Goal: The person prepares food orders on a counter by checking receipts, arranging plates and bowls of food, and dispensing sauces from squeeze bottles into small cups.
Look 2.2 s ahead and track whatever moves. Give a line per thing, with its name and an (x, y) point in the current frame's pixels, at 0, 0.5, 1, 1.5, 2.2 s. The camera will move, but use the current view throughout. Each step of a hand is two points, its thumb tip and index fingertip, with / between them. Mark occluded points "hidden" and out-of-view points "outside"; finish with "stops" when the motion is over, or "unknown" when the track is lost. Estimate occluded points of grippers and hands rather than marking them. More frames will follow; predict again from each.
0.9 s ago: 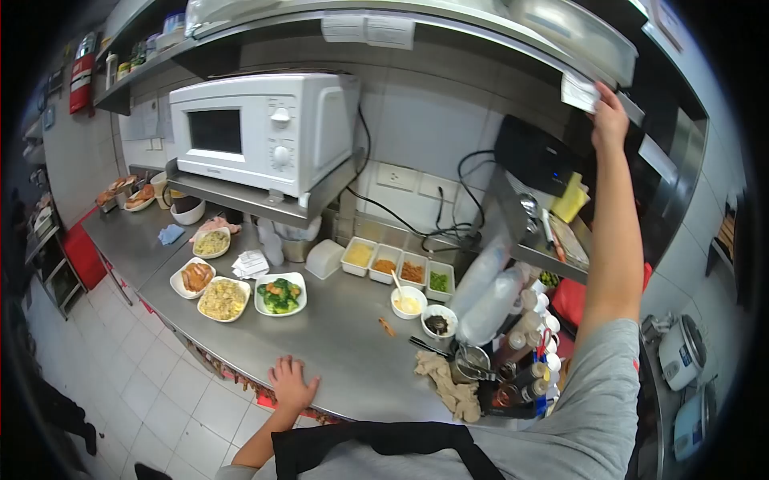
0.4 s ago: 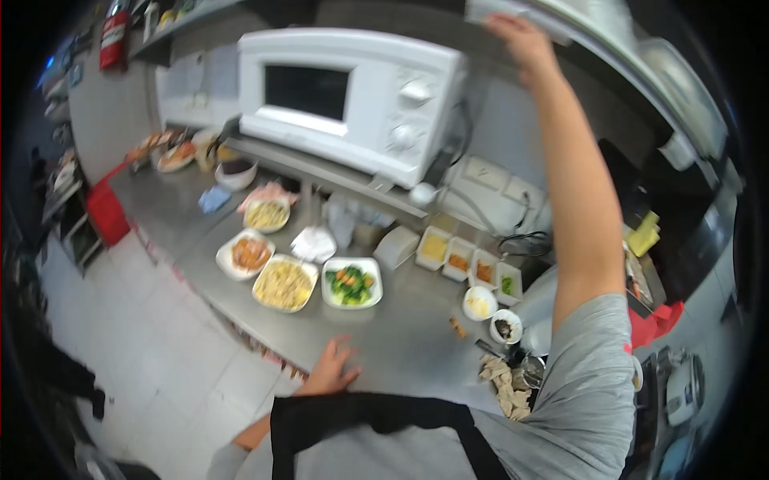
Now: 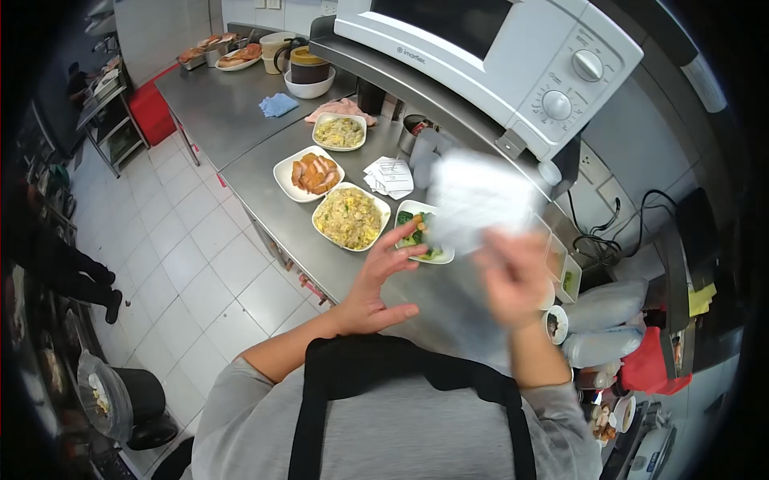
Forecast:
white paper receipts: (478, 202) (399, 160) (383, 177) stops
square white plate of fried rice: (351, 217) (351, 217) (351, 217) (353, 233) (409, 328)
left hand: (417, 305)/(414, 257) (399, 160)/(399, 144) (346, 163)/(343, 145) (275, 280)/(272, 264) (363, 299)/(365, 290)
right hand: (484, 257)/(489, 234) (435, 308)/(438, 292) (381, 272)/(386, 258) (356, 256)/(361, 241) (425, 355)/(430, 332)

